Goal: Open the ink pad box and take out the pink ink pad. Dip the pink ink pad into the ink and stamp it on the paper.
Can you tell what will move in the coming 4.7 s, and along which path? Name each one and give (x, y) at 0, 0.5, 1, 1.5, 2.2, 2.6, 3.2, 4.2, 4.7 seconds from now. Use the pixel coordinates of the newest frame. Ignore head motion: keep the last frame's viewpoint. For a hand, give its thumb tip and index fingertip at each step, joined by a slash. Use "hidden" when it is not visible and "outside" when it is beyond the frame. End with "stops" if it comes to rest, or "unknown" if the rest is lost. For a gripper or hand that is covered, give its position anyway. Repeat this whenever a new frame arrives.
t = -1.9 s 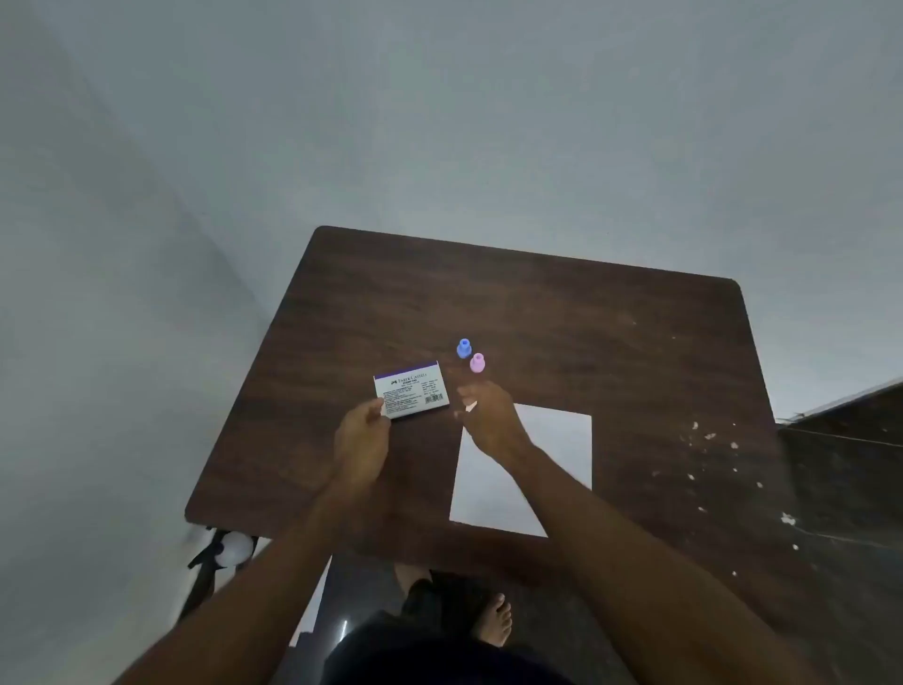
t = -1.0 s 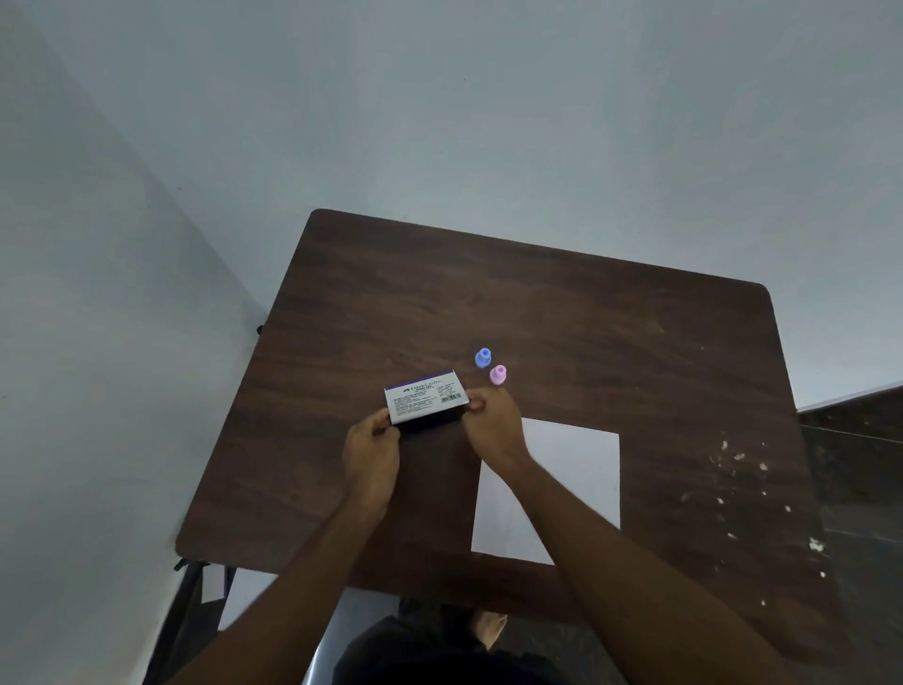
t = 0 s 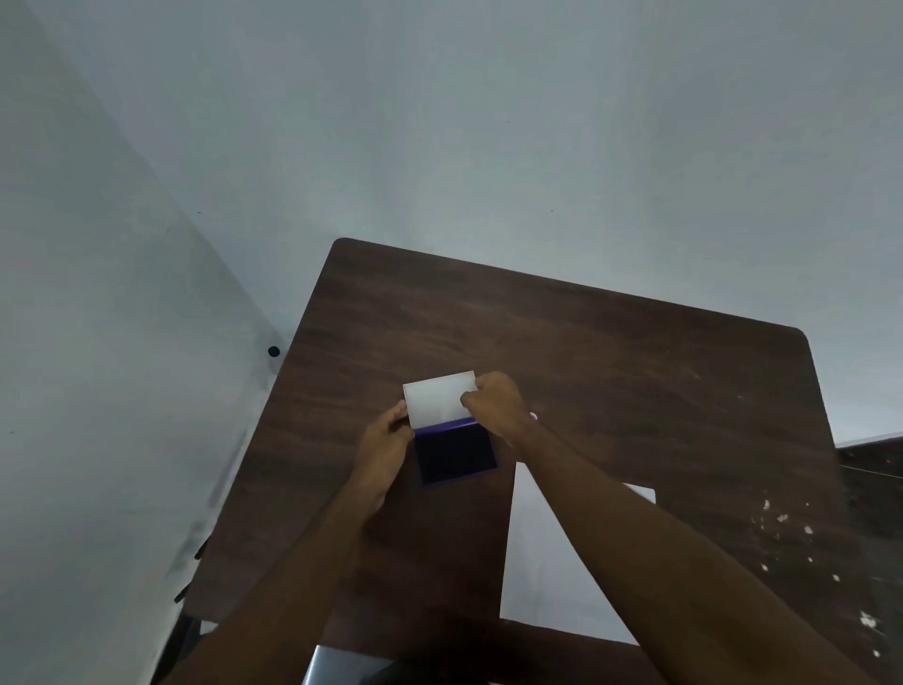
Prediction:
small pink stamp: (533, 415) (530, 417) (527, 419) (520, 432) (512, 439) (523, 440) (513, 438) (437, 456) (435, 456)
round pink stamp cap: hidden hidden hidden (505, 431) (493, 434) (432, 452) (396, 474) hidden hidden
left hand: (415, 427)/(408, 399) (406, 423)/(417, 402) (438, 450)/(460, 428) (496, 436)/(490, 425) (496, 442)/(493, 427) (438, 459)/(435, 441) (401, 483)/(397, 470) (442, 477)/(423, 423) (441, 477)/(424, 425)
right hand: (469, 398)/(471, 405) (516, 391)/(517, 378) (522, 417)/(526, 427) (517, 431)/(512, 427) (519, 439)/(505, 432) (530, 446)/(507, 432) (514, 441)/(490, 428) (425, 467)/(442, 453) (425, 462)/(445, 450)

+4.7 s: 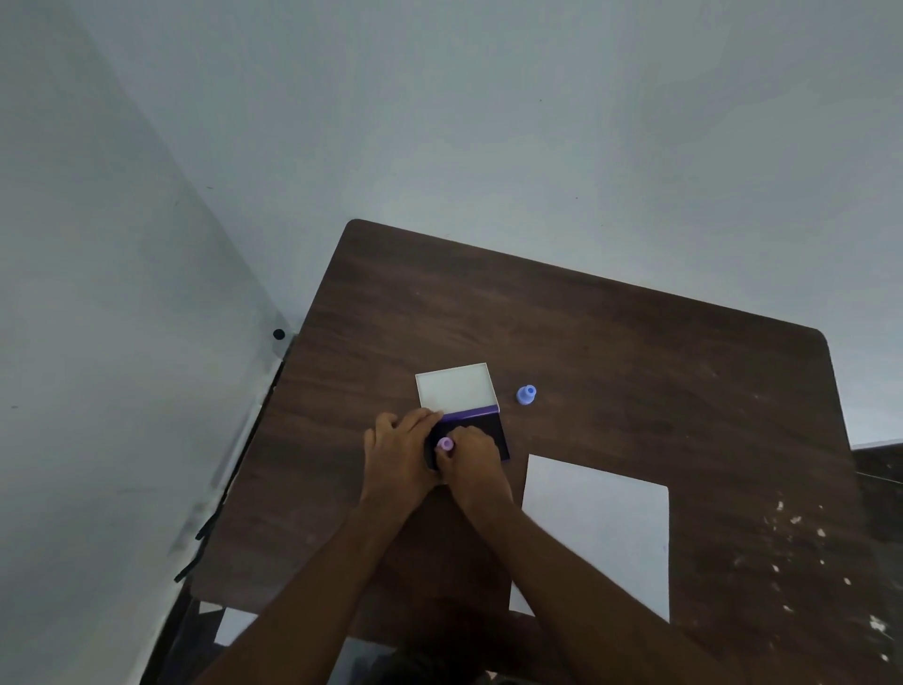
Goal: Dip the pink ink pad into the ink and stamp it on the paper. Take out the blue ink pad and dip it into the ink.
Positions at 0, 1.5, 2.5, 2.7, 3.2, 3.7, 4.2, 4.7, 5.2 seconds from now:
small pink stamp: (446, 445) (538, 469) (539, 462) (538, 463) (569, 499) (567, 491) (526, 454) (487, 454) (451, 455)
left hand: (453, 466)/(436, 413) (521, 518)/(508, 494) (533, 515)/(519, 490) (533, 511)/(524, 488) (538, 512)/(524, 472) (529, 501)/(513, 477) (437, 479)/(427, 464) (416, 466)/(404, 454) (434, 472)/(424, 451)
right hand: (436, 450)/(456, 439) (536, 462)/(539, 466) (528, 459)/(540, 465) (530, 460)/(537, 469) (556, 493)/(565, 495) (555, 486)/(563, 486) (522, 455)/(529, 448) (484, 455)/(491, 447) (447, 453)/(454, 441)

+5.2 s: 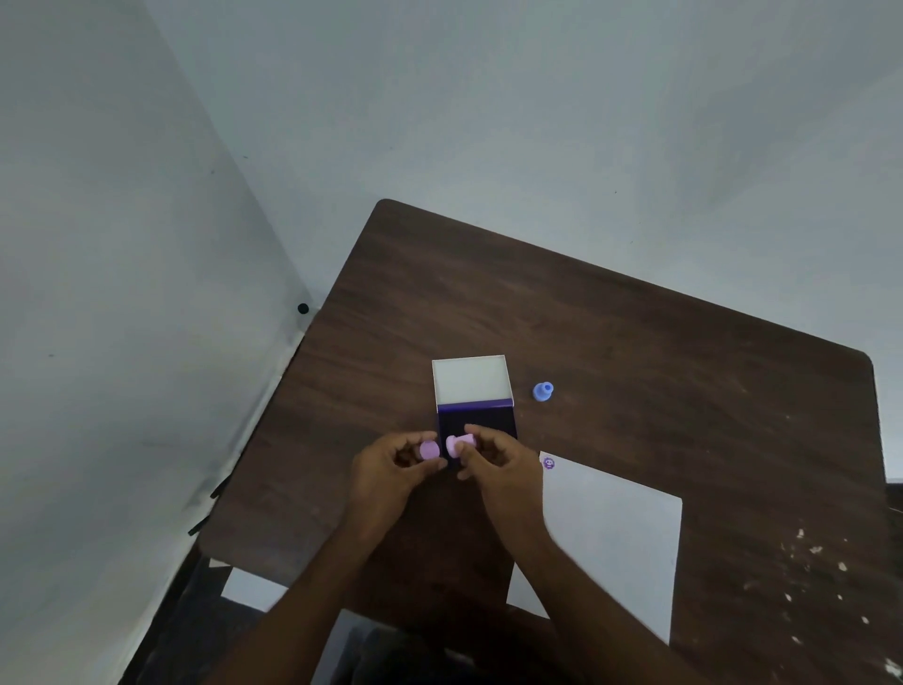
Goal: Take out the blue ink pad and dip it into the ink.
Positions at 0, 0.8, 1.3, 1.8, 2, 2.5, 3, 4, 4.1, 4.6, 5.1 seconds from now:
small pink stamp: (460, 445) (451, 448) (452, 444) (457, 439) (484, 434) (576, 411) (564, 412) hidden hidden hidden hidden
round pink stamp cap: (429, 451) (434, 453) (438, 445) (441, 440) (466, 435) hidden hidden hidden hidden hidden hidden
left hand: (442, 460)/(433, 438) (442, 465)/(444, 448) (445, 453)/(438, 422) (450, 448)/(435, 404) (457, 443)/(451, 418) (528, 416)/(522, 413) (525, 419)/(518, 415) (511, 418)/(509, 418) (509, 415)/(507, 415) (541, 394)/(533, 373) (542, 396)/(535, 377)
right hand: (456, 443)/(465, 431) (451, 448)/(456, 443) (451, 448)/(455, 441) (456, 442)/(458, 434) (476, 431)/(487, 420) (569, 406)/(571, 410) (554, 411)/(557, 421) (544, 386)/(547, 375) (547, 383)/(552, 373) (555, 395)/(546, 390) (559, 395)/(548, 385)

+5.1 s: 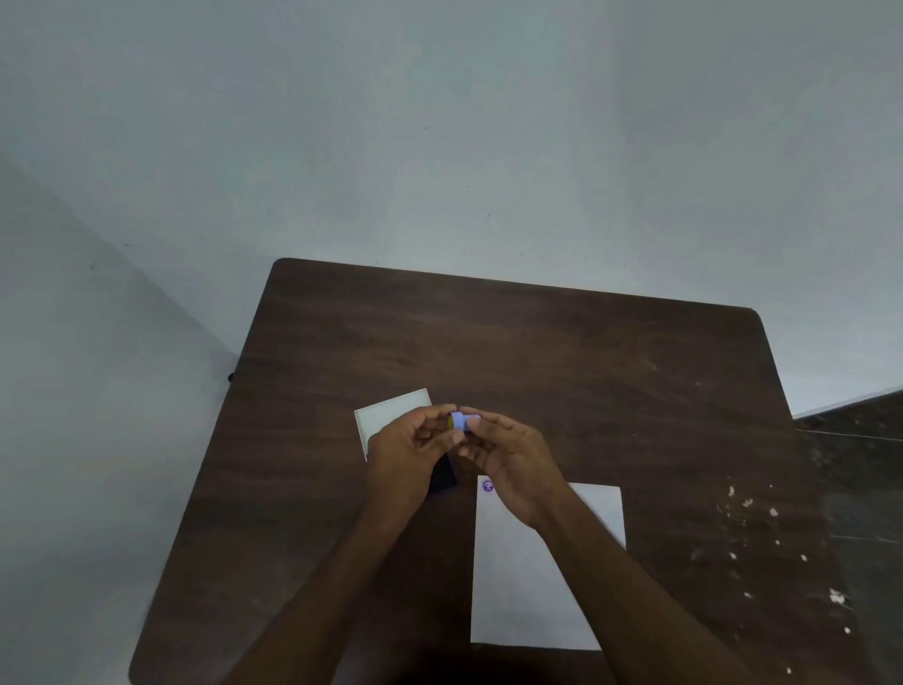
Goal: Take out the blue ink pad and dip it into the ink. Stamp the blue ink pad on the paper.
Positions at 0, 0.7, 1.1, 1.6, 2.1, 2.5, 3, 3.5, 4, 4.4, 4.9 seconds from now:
small blue stamp: (463, 421) (461, 419) (462, 408) (453, 404) (432, 422) (421, 432) (411, 444) (392, 472) (392, 474) (389, 473) (472, 478)
round blue stamp cap: (454, 421) (369, 461) (347, 484) stops
left hand: (455, 426)/(447, 408) (370, 468)/(368, 450) (351, 498)/(339, 479) (367, 458)/(359, 446) (436, 444)/(410, 410) (427, 446)/(408, 419) (399, 478)/(381, 445) (401, 504)/(369, 445) (397, 501)/(370, 444) (397, 500)/(371, 444) (442, 515)/(442, 489)
right hand: (470, 422)/(460, 413) (472, 419)/(452, 414) (469, 413)/(444, 401) (455, 408)/(431, 395) (441, 421)/(417, 411) (429, 428)/(403, 420) (409, 444)/(410, 437) (387, 494)/(396, 462) (391, 501)/(393, 461) (389, 507)/(389, 464) (466, 492)/(471, 486)

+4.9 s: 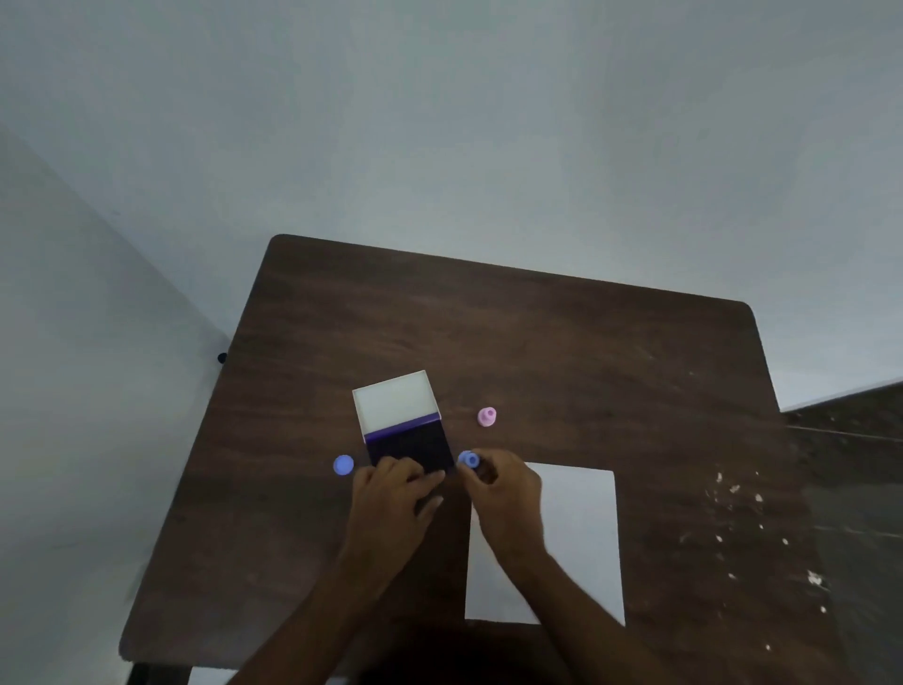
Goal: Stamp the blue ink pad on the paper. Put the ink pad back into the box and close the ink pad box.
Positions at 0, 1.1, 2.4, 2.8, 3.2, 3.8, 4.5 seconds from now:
small blue stamp: (470, 459) (504, 471) (502, 468) (544, 449) (499, 440) (428, 442) (396, 448)
left hand: (441, 494)/(440, 469) (473, 471)/(451, 453) (475, 475)/(452, 451) (482, 482)/(458, 451) (422, 471)/(417, 450) (351, 476)/(326, 451) (354, 472)/(339, 453)
right hand: (465, 472)/(469, 467) (494, 476)/(508, 476) (491, 474)/(507, 474) (533, 447)/(543, 455) (490, 436)/(495, 443) (425, 444)/(432, 435) (392, 448)/(402, 442)

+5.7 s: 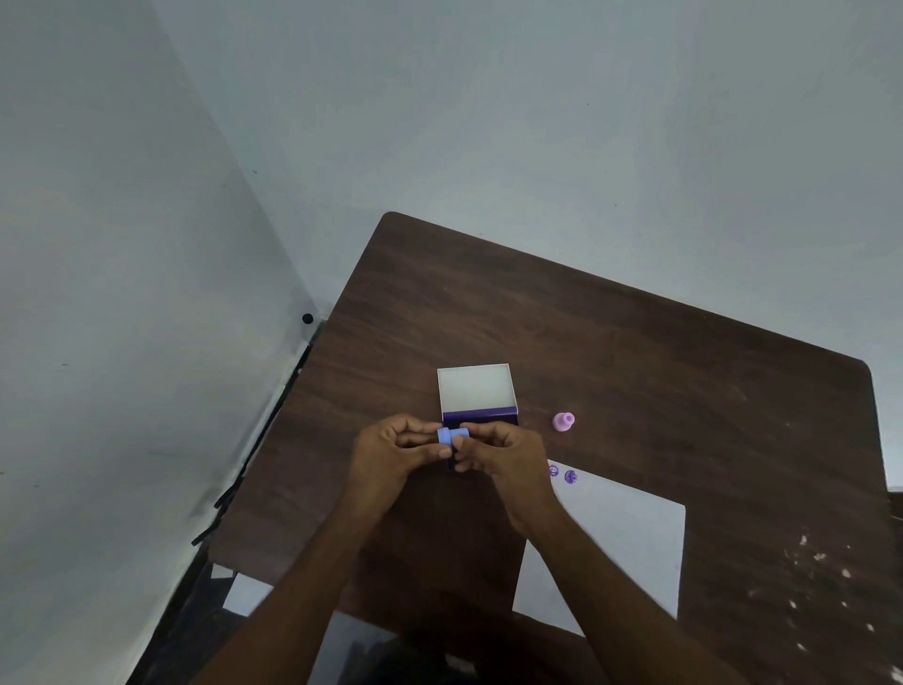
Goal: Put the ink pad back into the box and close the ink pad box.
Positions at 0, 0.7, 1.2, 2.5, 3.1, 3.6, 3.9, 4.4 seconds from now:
purple ink pad case with white lid: (478, 414) (478, 414) (478, 414) (478, 414) (478, 414) (481, 413) (487, 432) (482, 444)
small blue stamp: (456, 436) (464, 434) (556, 436) hidden (582, 438) stops
round blue stamp cap: (442, 436) (451, 435) (543, 436) hidden hidden hidden hidden hidden
left hand: (449, 453)/(441, 431) (453, 455)/(439, 413) (518, 447)/(513, 427) (497, 412)/(495, 401) (436, 406)/(425, 385) (440, 394)/(430, 375) (420, 397)/(430, 405) (427, 425)/(434, 433)
right hand: (456, 439)/(461, 430) (467, 437)/(473, 425) (553, 434)/(564, 430) (561, 412)/(566, 395) (514, 404)/(511, 386) (518, 401)/(529, 374) (533, 417)/(546, 387) (530, 452)/(530, 422)

